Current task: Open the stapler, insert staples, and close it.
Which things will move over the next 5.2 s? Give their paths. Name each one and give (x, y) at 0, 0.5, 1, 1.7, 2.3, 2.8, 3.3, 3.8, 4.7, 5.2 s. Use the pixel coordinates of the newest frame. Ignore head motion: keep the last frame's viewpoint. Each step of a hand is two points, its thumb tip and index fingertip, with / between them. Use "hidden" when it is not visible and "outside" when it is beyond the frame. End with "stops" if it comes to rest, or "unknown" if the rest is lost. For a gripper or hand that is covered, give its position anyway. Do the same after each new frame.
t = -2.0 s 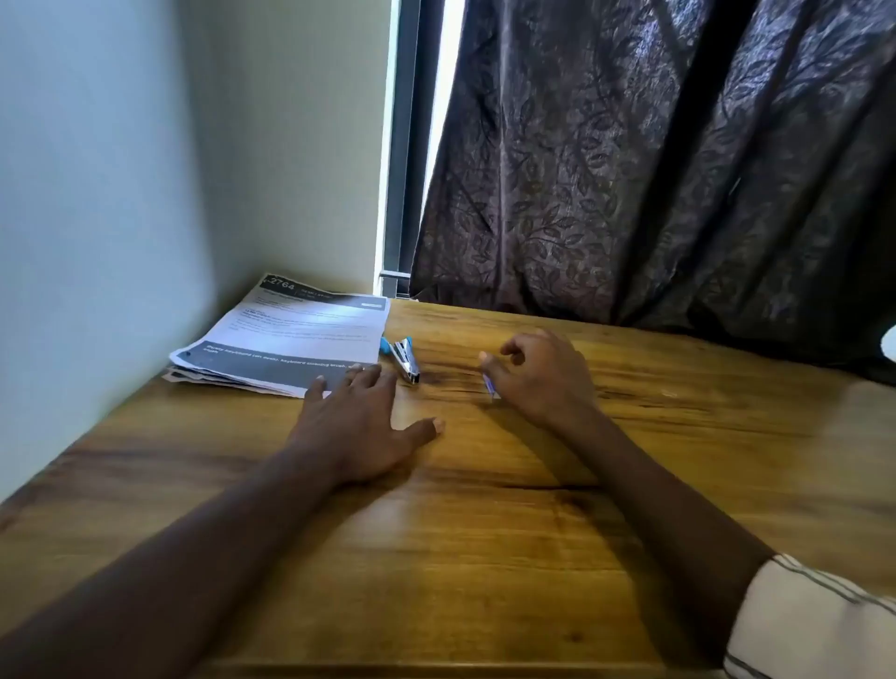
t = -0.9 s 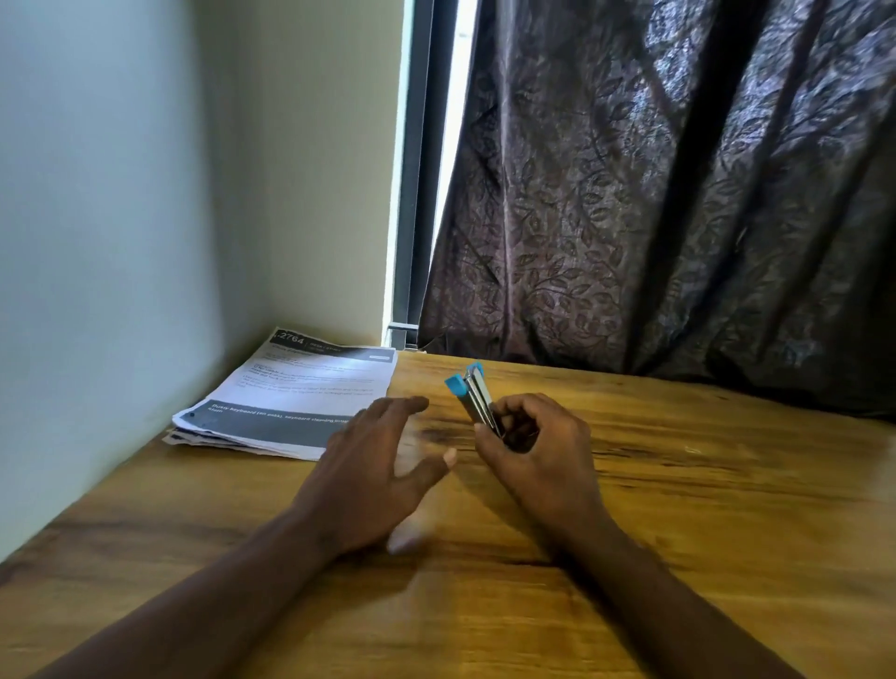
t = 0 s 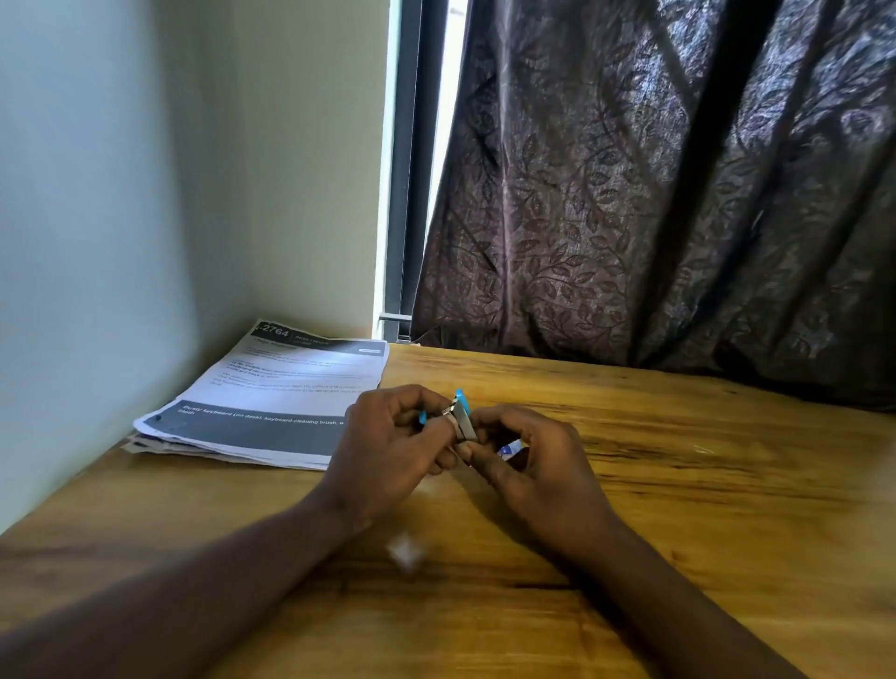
metal stapler with blue tips: (458, 419) (445, 421) (446, 421) (454, 415) (483, 515) (503, 520) (494, 513) (476, 496) (480, 481) (483, 492)
left hand: (446, 417)/(458, 415) (440, 411)/(443, 427) (436, 400)/(441, 421) (384, 380)/(405, 370) (438, 419)/(470, 404) (453, 429)/(477, 418) (445, 428)/(460, 411) (423, 414)/(436, 391) (442, 429)/(450, 411) (456, 458)/(458, 440)
right hand: (462, 449)/(457, 423) (448, 445)/(444, 433) (449, 437)/(444, 426) (497, 413)/(494, 404) (459, 422)/(423, 457) (457, 433)/(437, 464) (468, 450)/(435, 460) (478, 453)/(454, 450) (460, 454)/(462, 409) (454, 462)/(464, 411)

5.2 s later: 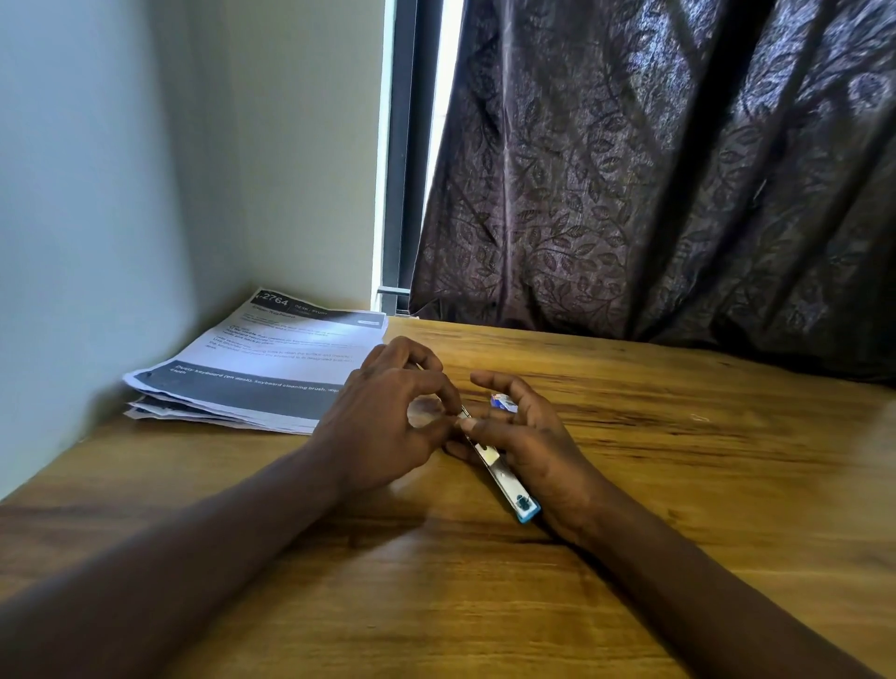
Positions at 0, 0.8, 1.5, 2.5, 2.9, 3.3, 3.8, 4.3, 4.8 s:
metal stapler with blue tips: (487, 454) (507, 425) (515, 424) (518, 477) stops
small blue and white staple box: (504, 403) (504, 403) (504, 403) (504, 403) (507, 408) (484, 376) (473, 386) (483, 387) (484, 383)
short strip of staples: hidden (438, 391) (436, 427) stops
left hand: (460, 421)/(462, 405) (442, 388)/(428, 387) (436, 418)/(442, 413) (440, 419)/(449, 413) (452, 402)/(450, 410) (459, 393)/(453, 320) (462, 404)/(471, 355) (467, 401)/(473, 353) (457, 394)/(468, 356)
right hand: (458, 425)/(468, 376) (497, 419)/(504, 363) (509, 428)/(490, 383) (527, 405)/(501, 405) (484, 415)/(515, 418) (494, 396)/(491, 360) (505, 402)/(482, 373) (505, 398)/(495, 379) (528, 384)/(498, 369)

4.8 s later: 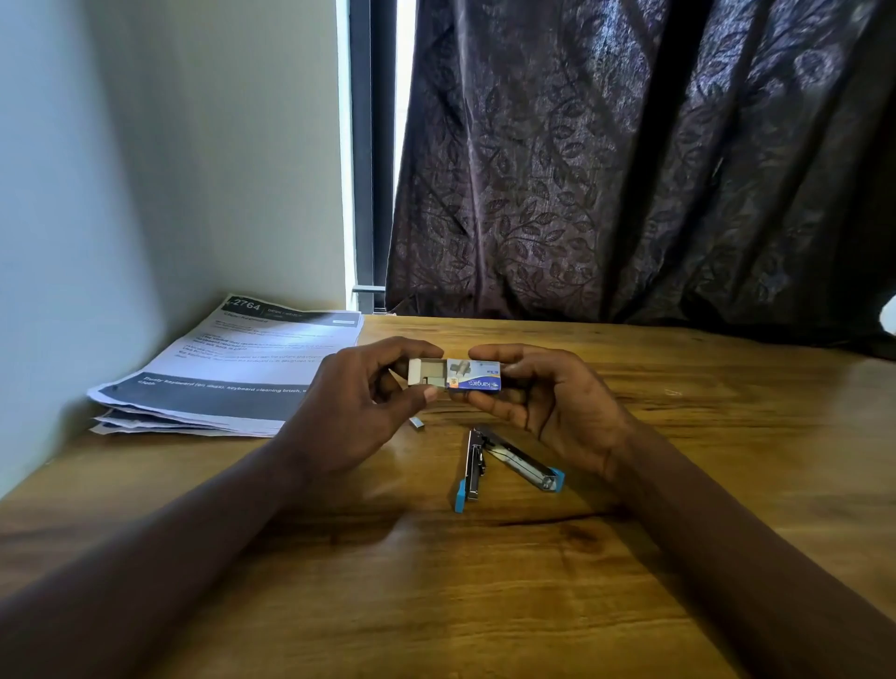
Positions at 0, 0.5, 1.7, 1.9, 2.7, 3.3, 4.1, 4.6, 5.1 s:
small blue and white staple box: (458, 374) (463, 379) (463, 388) (455, 400) (490, 373) (478, 380) (464, 398) (459, 409) (459, 389)
short strip of staples: (416, 423) (416, 423) (416, 423) (416, 423) (416, 423) (416, 423) (438, 387) hidden hidden
left hand: (432, 386)/(440, 348) (438, 403)/(443, 370) (433, 390)/(433, 383) (425, 392)/(430, 391) (436, 451)/(433, 445) (410, 409)/(425, 387) (431, 388)/(435, 379) (433, 407)/(438, 396) (407, 375)/(416, 369)
right hand: (501, 371)/(471, 358) (481, 379)/(474, 361) (479, 389)/(466, 375) (474, 398)/(461, 385) (508, 372)/(504, 363) (496, 378)/(491, 371) (481, 390)/(473, 383) (474, 400)/(463, 392) (480, 385)/(471, 377)

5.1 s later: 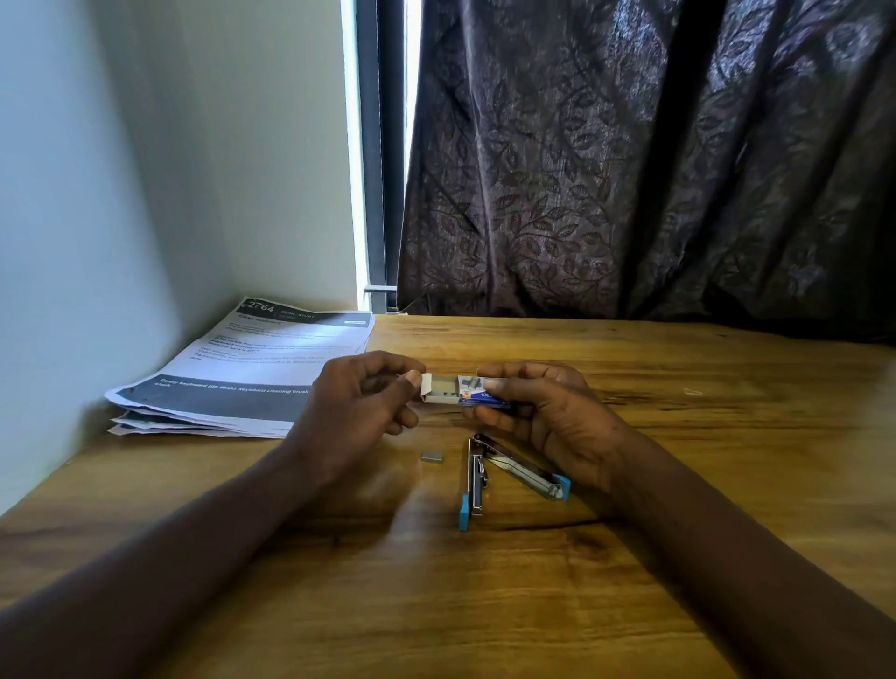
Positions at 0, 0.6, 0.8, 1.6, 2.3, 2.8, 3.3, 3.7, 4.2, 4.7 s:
left hand: (411, 376)/(421, 370) (429, 399)/(427, 383) (431, 399)/(427, 382) (426, 403)/(429, 383) (425, 394)/(429, 376) (423, 400)/(421, 386) (437, 412)/(436, 379) (429, 395)/(437, 367) (431, 405)/(437, 387) (427, 387)/(435, 377)
right hand: (485, 387)/(476, 378) (472, 401)/(467, 383) (472, 398)/(469, 377) (474, 405)/(467, 381) (487, 399)/(466, 379) (485, 412)/(454, 388) (485, 395)/(461, 374) (488, 394)/(461, 373) (491, 404)/(458, 386) (491, 406)/(467, 379)

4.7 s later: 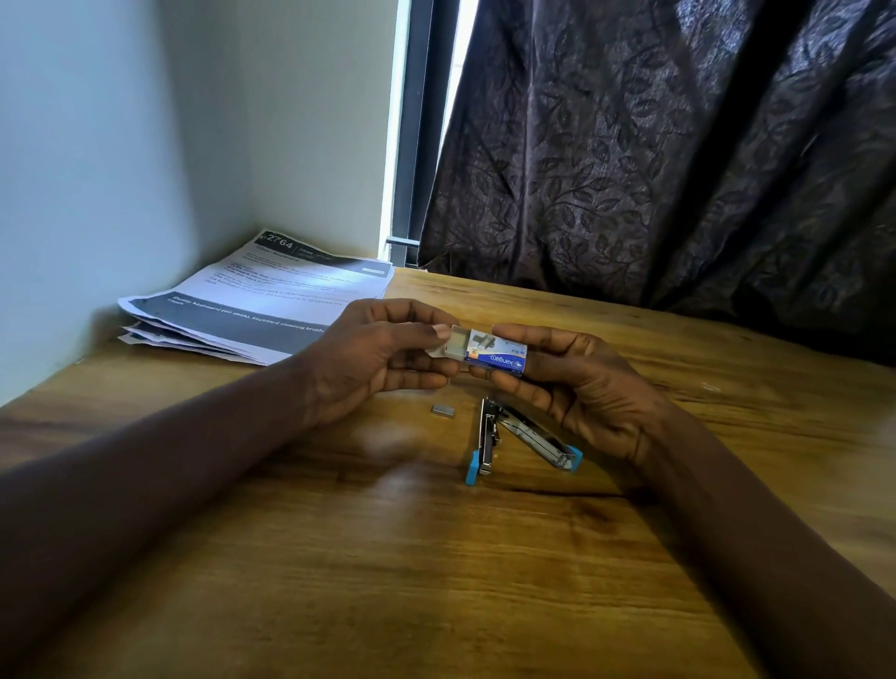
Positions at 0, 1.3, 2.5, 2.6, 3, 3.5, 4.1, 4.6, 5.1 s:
metal stapler with blue tips: (511, 435) (511, 435) (511, 435) (511, 435) (511, 435) (511, 435) (511, 435) (499, 442) (515, 406)
small blue and white staple box: (486, 350) (486, 359) (482, 354) (482, 355) (486, 359) (547, 350) (558, 367) (582, 366) (582, 366)
left hand: (451, 337)/(457, 330) (451, 355)/(460, 342) (457, 354)/(458, 337) (456, 353)/(460, 335) (457, 360)/(458, 340) (467, 353)/(461, 354) (454, 387)/(466, 378) (445, 395)/(454, 389) (442, 393)/(447, 383)
right hand: (514, 366)/(491, 336) (509, 367)/(483, 348) (512, 375)/(478, 341) (508, 377)/(479, 342) (517, 375)/(479, 345) (538, 345)/(541, 332) (558, 331)/(552, 331) (498, 447)/(460, 405) (475, 385)/(479, 387)

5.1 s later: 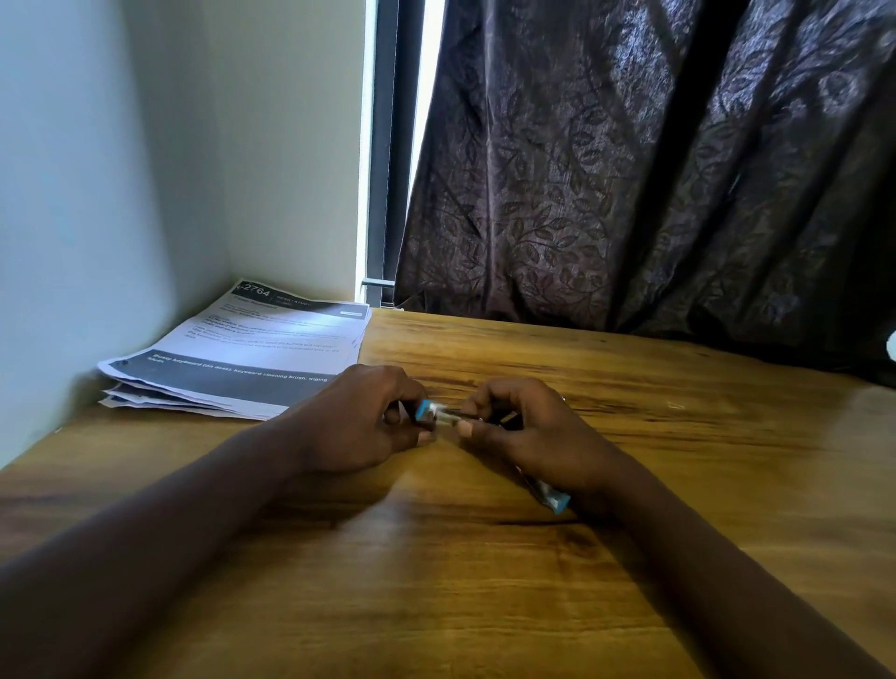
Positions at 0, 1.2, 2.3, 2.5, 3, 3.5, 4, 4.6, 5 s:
metal stapler with blue tips: (497, 441) (518, 464) (495, 463) (491, 463) (496, 447) (499, 441) (477, 467) stops
short strip of staples: hidden hidden (472, 430) (470, 427) (480, 424) (470, 406) (460, 388) hidden hidden
left hand: (426, 433)/(431, 423) (451, 418)/(491, 362) (468, 429)/(496, 409) (471, 428)/(493, 413) (477, 434)/(499, 388) (479, 451)/(509, 430) (458, 401)/(466, 376) (465, 417)/(471, 401) (458, 418)/(464, 410)
right hand: (458, 423)/(462, 425) (484, 403)/(457, 400) (480, 383)/(453, 394) (483, 377)/(448, 388) (493, 363)/(465, 375) (495, 360)/(467, 361) (469, 382)/(452, 387) (462, 389)/(446, 395) (464, 388)/(449, 400)

